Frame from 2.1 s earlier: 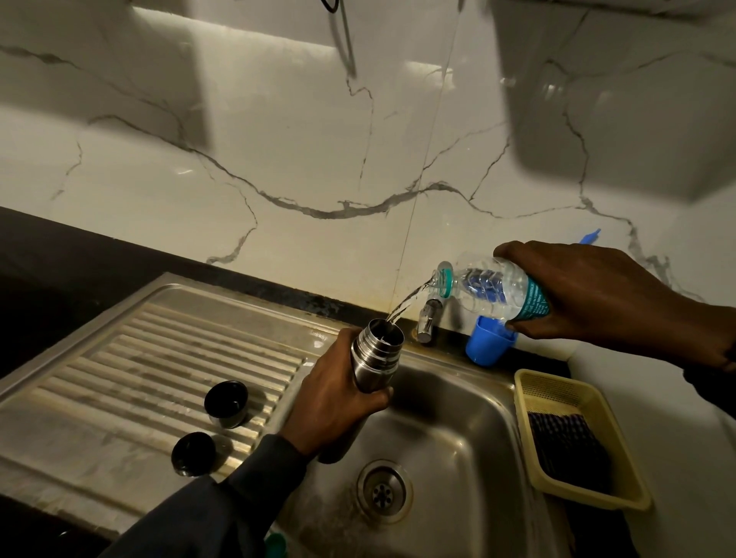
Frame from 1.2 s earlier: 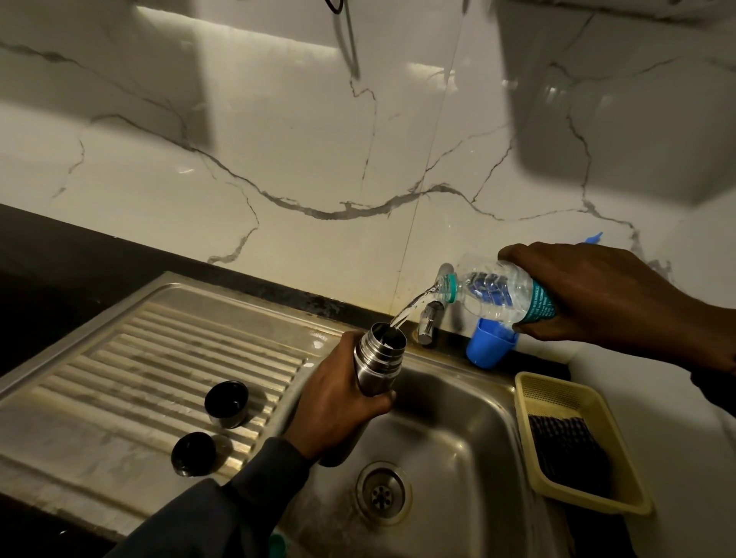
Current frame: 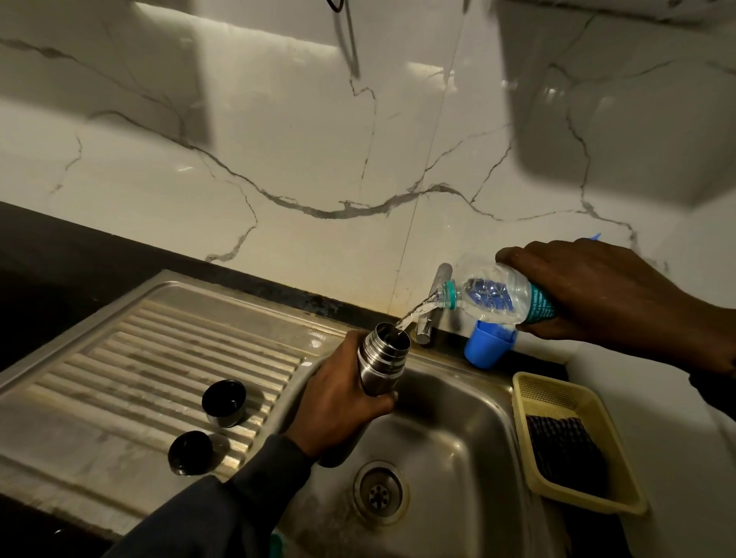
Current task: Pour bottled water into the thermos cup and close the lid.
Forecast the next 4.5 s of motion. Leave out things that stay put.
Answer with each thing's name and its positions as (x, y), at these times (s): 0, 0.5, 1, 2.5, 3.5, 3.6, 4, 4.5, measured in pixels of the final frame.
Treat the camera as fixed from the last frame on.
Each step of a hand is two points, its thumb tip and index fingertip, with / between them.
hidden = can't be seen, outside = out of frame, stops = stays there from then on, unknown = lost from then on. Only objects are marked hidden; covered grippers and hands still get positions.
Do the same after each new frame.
stainless steel thermos body: (366, 391) (370, 393) (371, 393) (331, 366) (265, 321) stops
clear plastic water bottle with teal label: (534, 299) (528, 301) (512, 299) (432, 351) (364, 353) (363, 354) (355, 357) (350, 409)
left hand: (397, 397)/(381, 339) (401, 399)/(384, 341) (399, 399)/(383, 344) (356, 361)/(331, 315) (285, 312)/(256, 282) (285, 314)/(256, 283) (280, 306)/(240, 282) (286, 443)/(279, 442)
right hand: (533, 338)/(510, 262) (537, 332)/(504, 259) (525, 321)/(485, 270) (398, 355)/(422, 313) (334, 359)/(364, 322) (334, 363)/(362, 325) (327, 367)/(353, 324) (322, 422)/(344, 373)

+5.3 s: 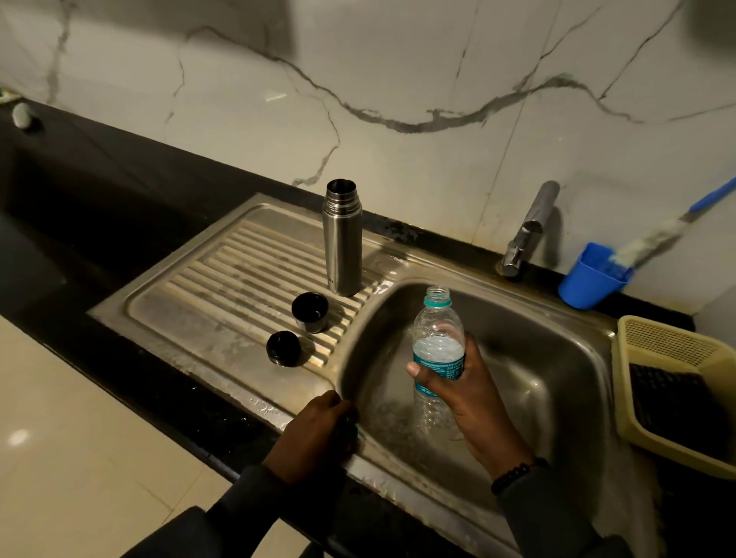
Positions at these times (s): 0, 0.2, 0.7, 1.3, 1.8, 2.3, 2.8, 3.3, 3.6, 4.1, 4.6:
clear plastic water bottle with teal label: (439, 362) (446, 360) (452, 341) (479, 327) (484, 323) (490, 312) (497, 309) (497, 310) (490, 310) (481, 327) (445, 316)
teal bottle cap: (362, 400) (366, 395) (427, 254) (465, 252) (468, 250) (482, 233) (478, 228) (480, 240) (483, 237) (463, 253) (431, 254)
left hand: (362, 435)/(359, 413) (370, 403)/(370, 382) (427, 269)/(424, 252) (458, 266)/(461, 249) (457, 262)/(461, 247) (474, 243)/(473, 227) (480, 242)/(477, 222) (474, 242)/(483, 233) (477, 241)/(486, 227) (473, 265)/(477, 263) (428, 265)/(438, 249)
right hand: (411, 372)/(433, 327) (418, 366)/(442, 321) (416, 343)/(450, 300) (443, 331)/(489, 287) (446, 327)/(489, 283) (450, 319)/(482, 274) (459, 319)/(510, 269) (458, 325)/(496, 273) (449, 322)/(482, 277) (443, 337)/(479, 292) (415, 328)/(436, 290)

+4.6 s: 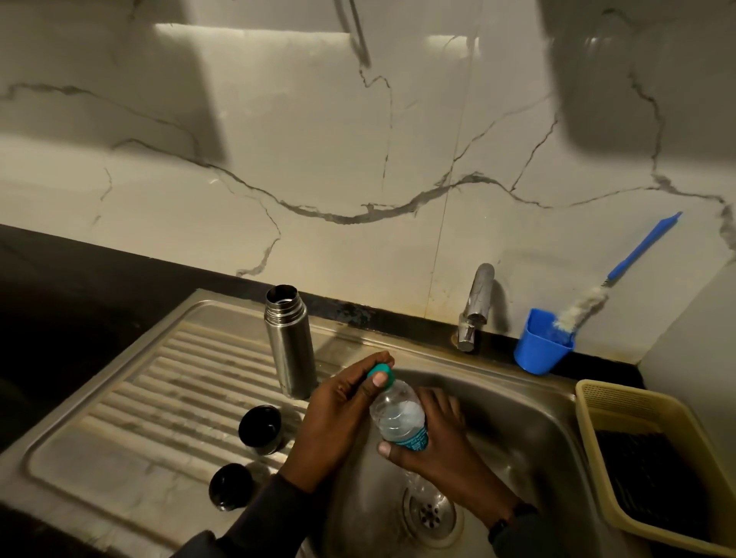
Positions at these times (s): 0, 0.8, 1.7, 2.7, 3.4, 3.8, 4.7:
stainless steel thermos body: (291, 344) (291, 344) (291, 344) (301, 350) (331, 424) (379, 453) (418, 465)
clear plastic water bottle with teal label: (406, 434) (348, 323) stops
teal bottle cap: (381, 374) (351, 287) stops
black thermos stopper: (231, 487) (231, 487) (231, 487) (222, 487) (219, 436) (282, 363) (397, 376)
left hand: (381, 377)/(388, 355) (292, 390)/(294, 385) (254, 393)/(256, 390) (236, 516)/(213, 464) (247, 452)/(234, 415) (293, 384)/(286, 348) (425, 405)/(401, 340)
right hand: (377, 451)/(394, 398) (336, 336)/(357, 302) (334, 348)/(359, 322) (262, 355)/(299, 309) (287, 428)/(322, 377) (329, 461)/(366, 398) (373, 458)/(406, 396)

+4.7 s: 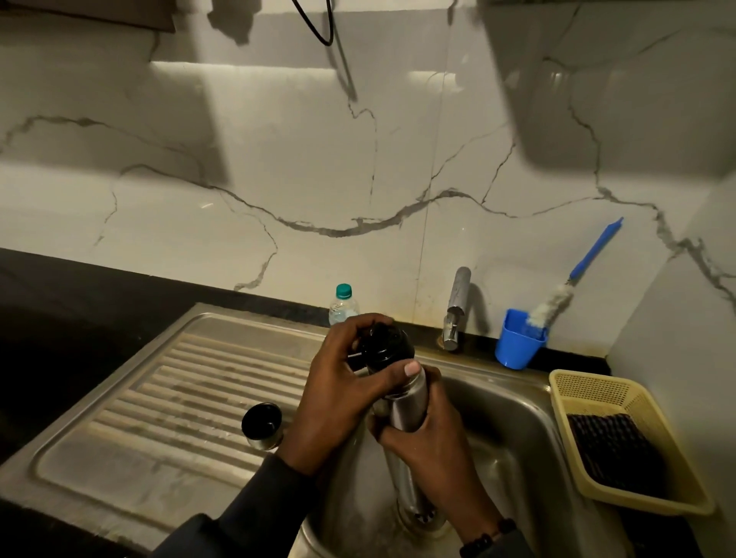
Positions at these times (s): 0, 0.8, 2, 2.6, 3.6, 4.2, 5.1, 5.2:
stainless steel thermos body: (407, 435) (441, 416) (450, 400) (451, 386) (443, 396) (449, 394) (456, 400) (452, 404)
black thermos stopper: (385, 347) (439, 327) (442, 316) (442, 301) (449, 290) (435, 308) (465, 297) (468, 297)
left hand: (409, 368)/(389, 320) (448, 343)/(429, 306) (478, 337)/(431, 295) (483, 320)/(467, 296) (447, 288)/(443, 265) (425, 276)/(428, 278) (446, 298)/(451, 293) (447, 299)/(452, 291)
right hand: (368, 425)/(394, 370) (403, 403)/(431, 350) (408, 391)/(442, 338) (409, 385)/(437, 322) (404, 376)/(437, 315) (398, 384)/(435, 323) (416, 382)/(445, 319) (415, 384)/(446, 319)

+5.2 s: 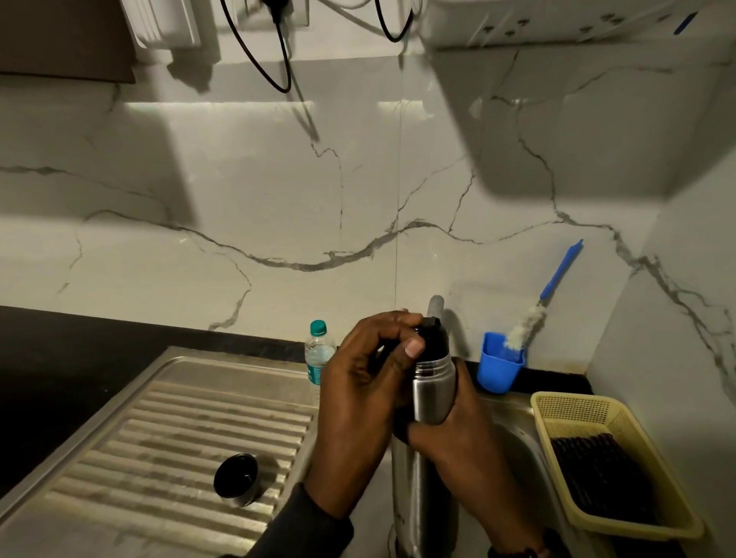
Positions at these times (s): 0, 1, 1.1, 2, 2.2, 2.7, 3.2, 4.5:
stainless steel thermos body: (425, 449) (370, 478) (359, 484) (388, 472) (410, 473) (405, 478) (407, 479) (424, 467)
black thermos stopper: (428, 341) (364, 379) (352, 384) (386, 378) (404, 377) (382, 401) hidden hidden
steel thermos cup lid with black interior: (238, 480) (238, 480) (238, 480) (327, 459) (343, 471) (352, 375) (377, 384) (399, 369)
left hand: (408, 343)/(412, 335) (249, 480)/(221, 456) (255, 501)/(209, 462) (328, 484)/(339, 438) (349, 484)/(345, 438) (360, 405)/(346, 352) (398, 414)/(368, 355) (423, 400)/(404, 330)
right hand: (386, 430)/(414, 358) (328, 465)/(357, 402) (320, 471)/(349, 407) (352, 458)/(384, 393) (370, 456)/(403, 393) (360, 473)/(383, 405) (357, 465)/(384, 400) (376, 452)/(401, 379)

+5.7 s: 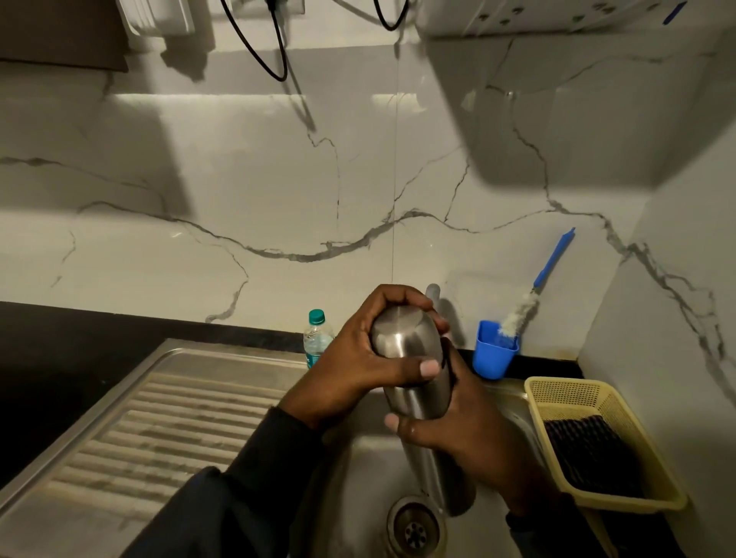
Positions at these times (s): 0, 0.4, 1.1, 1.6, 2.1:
stainless steel thermos body: (429, 430) (416, 411) (377, 459) (273, 420) (248, 413)
steel thermos cup lid with black interior: (406, 339) (392, 334) (369, 368) (265, 366) (237, 359)
left hand: (438, 367)/(424, 311) (435, 334)/(400, 310) (400, 398)/(369, 348) (298, 383)/(262, 352) (265, 375)/(236, 349)
right hand: (380, 424)/(404, 336) (375, 404)/(417, 339) (343, 433)/(362, 381) (308, 430)/(321, 390) (309, 410)/(326, 373)

